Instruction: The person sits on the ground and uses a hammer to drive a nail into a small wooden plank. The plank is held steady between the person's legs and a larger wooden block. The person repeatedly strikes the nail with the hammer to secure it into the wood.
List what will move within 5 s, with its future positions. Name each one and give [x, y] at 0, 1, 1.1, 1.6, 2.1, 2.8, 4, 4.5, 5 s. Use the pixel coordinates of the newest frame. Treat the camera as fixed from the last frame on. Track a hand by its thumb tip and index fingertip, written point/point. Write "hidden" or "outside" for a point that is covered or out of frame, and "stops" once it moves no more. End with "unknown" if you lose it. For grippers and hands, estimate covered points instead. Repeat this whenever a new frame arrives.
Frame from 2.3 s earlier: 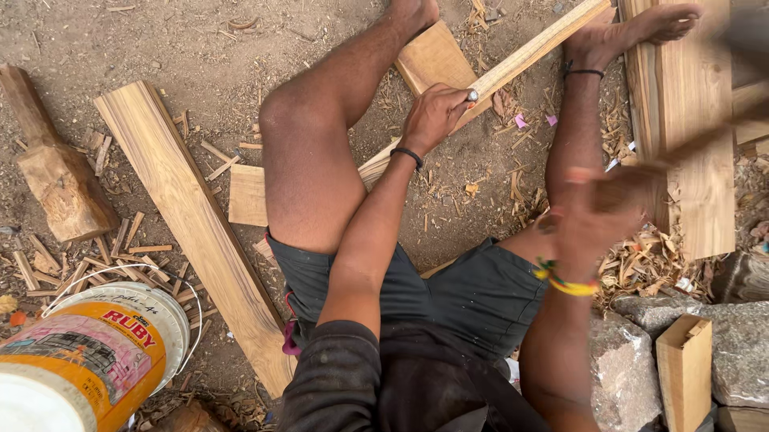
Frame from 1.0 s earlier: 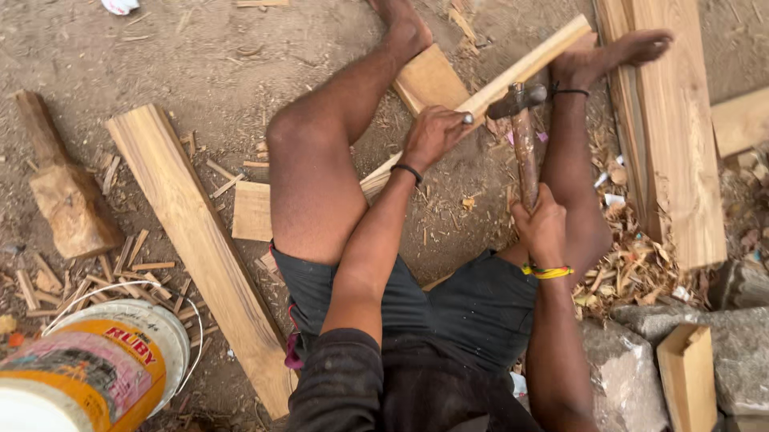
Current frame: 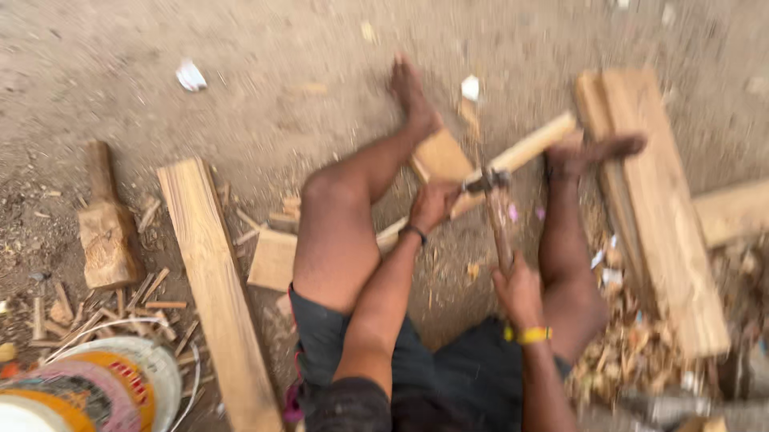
hammer with wooden handle: [500, 222] [462, 257] [463, 253] [466, 246] [484, 218] [568, 268] [506, 221] [690, 270] [512, 217]
metal chisel: [460, 188] [438, 173] [441, 172] [438, 169] [445, 176] [454, 170] [462, 188] [462, 183] [459, 182]
long narrow pale wooden plank: [483, 180] [464, 184] [469, 185] [483, 181] [489, 179] [488, 169] stops
left hand: [459, 193]/[462, 186] [444, 178]/[443, 173] [445, 178]/[442, 174] [441, 174]/[440, 167] [444, 181]/[443, 175] [456, 174]/[457, 170] [463, 194]/[464, 187] [464, 190]/[462, 185] [460, 187]/[462, 182]
right hand: [494, 267]/[509, 259] [454, 259]/[453, 273] [453, 255]/[452, 268] [461, 253]/[459, 258] [471, 222]/[471, 225] [515, 268]/[523, 265] [501, 258]/[513, 255] [662, 251]/[662, 248] [499, 251]/[512, 256]

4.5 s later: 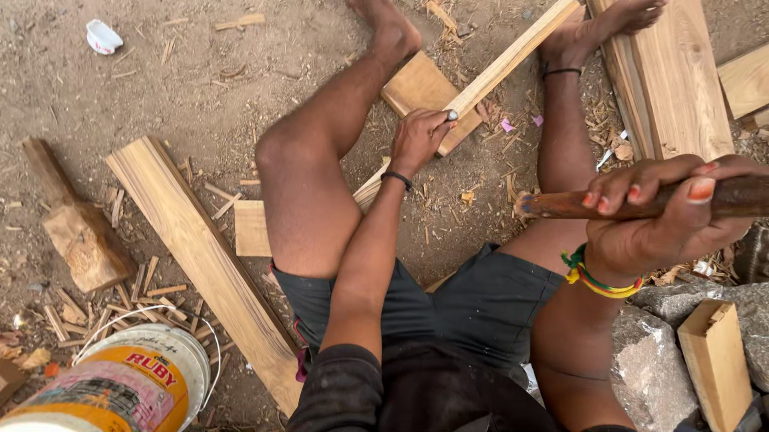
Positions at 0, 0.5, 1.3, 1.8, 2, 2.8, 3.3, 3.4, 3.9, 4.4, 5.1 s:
hammer with wooden handle: [709, 199] [507, 149] [680, 166] [510, 176] [514, 189] [510, 191] [497, 224] [496, 220] [489, 239] [515, 224] [678, 207]
metal chisel: [449, 116] [446, 116] [441, 113] [428, 117] [429, 123] [428, 116] [429, 154] [410, 146] [410, 142] [439, 129] [447, 143]
long narrow pale wooden plank: [469, 97] [469, 97] [469, 97] [461, 110] [462, 108] [474, 113] [462, 163] [451, 151] [434, 149] [466, 124] [466, 129]
left hand: [452, 124]/[450, 118] [448, 122]/[449, 115] [441, 120]/[441, 109] [430, 123]/[434, 111] [433, 125]/[435, 115] [431, 123]/[430, 112] [433, 158]/[432, 149] [416, 153]/[414, 144] [416, 146]/[412, 139] [443, 137]/[443, 128] [447, 149]/[449, 141]
right hand: [675, 180]/[675, 175] [495, 190]/[510, 193] [582, 177]/[594, 174] [488, 201]/[496, 205] [495, 207]/[499, 210] [497, 194]/[497, 192] outside outside [472, 242]/[480, 243] [490, 237]/[496, 240] [579, 227]/[597, 220]

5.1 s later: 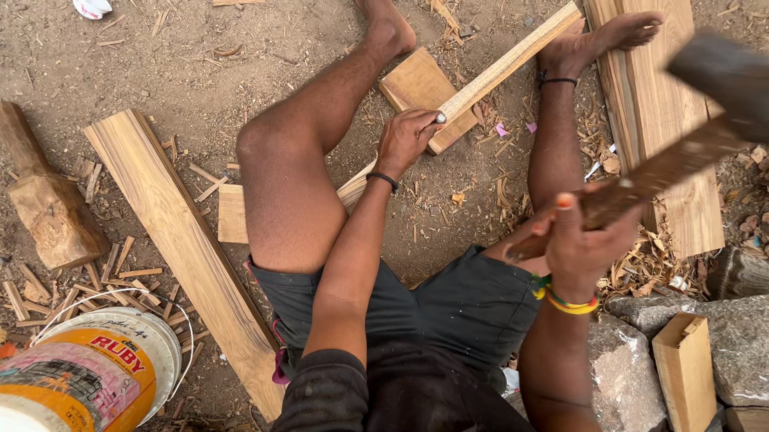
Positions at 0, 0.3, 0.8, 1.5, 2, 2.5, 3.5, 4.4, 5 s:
hammer with wooden handle: [661, 172] [528, 139] [538, 149] [483, 152] [518, 157] [549, 135] [637, 148] [644, 155] [476, 153]
right hand: [567, 191]/[584, 186] [498, 183]/[528, 177] [501, 192]/[513, 192] [479, 194]/[495, 191] [490, 194]/[498, 195] [505, 176]/[518, 175] [540, 180]/[554, 182] [551, 182]/[563, 180] [474, 190]/[491, 187]

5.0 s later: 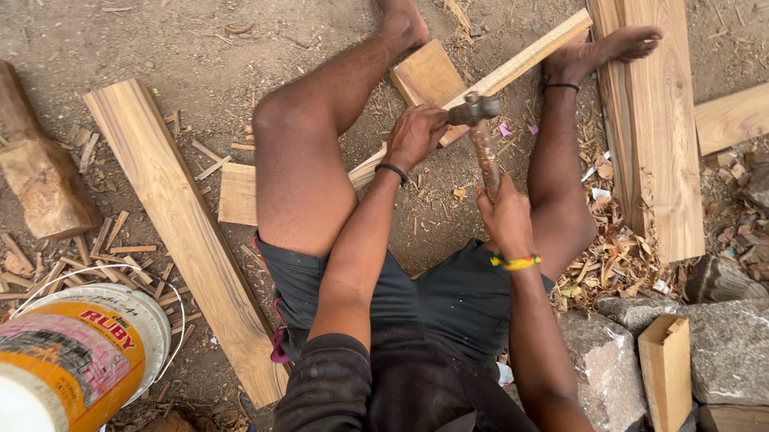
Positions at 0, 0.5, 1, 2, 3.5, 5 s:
hammer with wooden handle: [484, 152] [679, 219] [561, 129] [545, 136] [545, 169] [608, 151]
metal chisel: [445, 119] [438, 107] [442, 106] [450, 111] [424, 108] [436, 115]
left hand: [449, 127]/[450, 120] [439, 113]/[439, 106] [439, 113]/[441, 102] [446, 118]/[448, 111] [425, 113]/[427, 105] [435, 123]/[434, 114]
right hand: [480, 189]/[497, 187] [579, 212]/[589, 212] [520, 162]/[529, 163] [505, 168]/[521, 165] [507, 201]/[513, 202] [537, 174]/[547, 174]

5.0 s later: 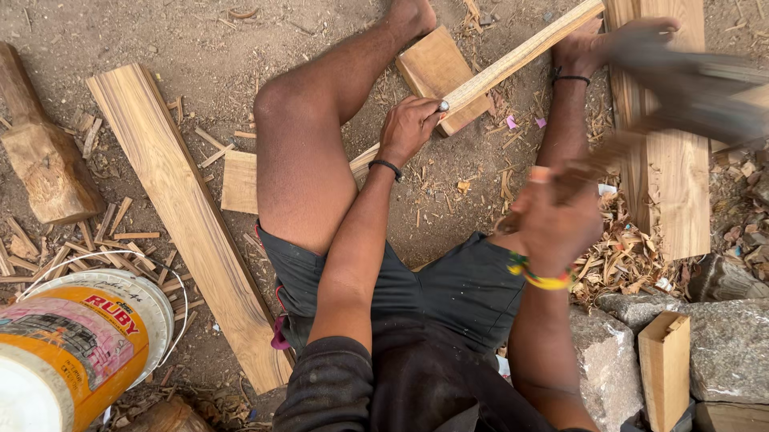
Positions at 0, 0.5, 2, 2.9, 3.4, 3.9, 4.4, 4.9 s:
hammer with wooden handle: [619, 146] [605, 157] [676, 181] [701, 223] [497, 145] [716, 219] [494, 176] [511, 190]
metal chisel: [442, 107] [446, 108] [430, 104] [438, 107] [434, 104] [442, 108] [442, 110] [430, 92]
long narrow pale wooden plank: [473, 89] [481, 90] [476, 87] [484, 81] [484, 81] [484, 81] [489, 85] [479, 76]
left hand: [440, 115]/[440, 106] [447, 118]/[445, 115] [431, 112]/[431, 105] [436, 115]/[437, 107] [433, 112]/[436, 106] [443, 116]/[441, 110] [441, 119]/[441, 111] [428, 99]/[427, 90]
right hand: [543, 169]/[554, 170] [538, 190]/[551, 195] [596, 170]/[606, 163] [655, 202]/[665, 195] [481, 182]/[492, 178] [711, 199]/[715, 189] [485, 209]/[492, 214] [494, 213]/[494, 213]

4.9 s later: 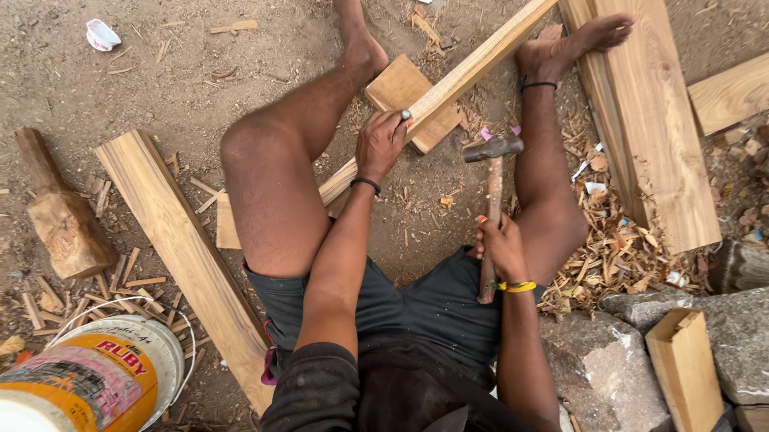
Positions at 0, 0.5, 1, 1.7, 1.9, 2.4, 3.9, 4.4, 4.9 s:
hammer with wooden handle: [494, 198] [492, 199] [484, 204] [480, 201] [486, 200] [496, 184] [641, 204] [473, 147] [639, 206]
metal chisel: [405, 116] [413, 110] [414, 110] [399, 100] [408, 108] [408, 108] [426, 118] stops
left hand: [403, 122]/[402, 115] [411, 117]/[410, 112] [415, 116]/[412, 111] [406, 106]/[406, 102] [411, 114]/[410, 111] [409, 115]/[410, 109] [425, 125]/[427, 117] stops
right hand: [481, 221]/[482, 222] [480, 219]/[481, 220] [471, 222]/[473, 225] [470, 219]/[473, 218] [472, 219]/[476, 220] [472, 207]/[478, 205] [621, 194]/[643, 184] [466, 191]/[481, 191] [605, 198]/[628, 181]

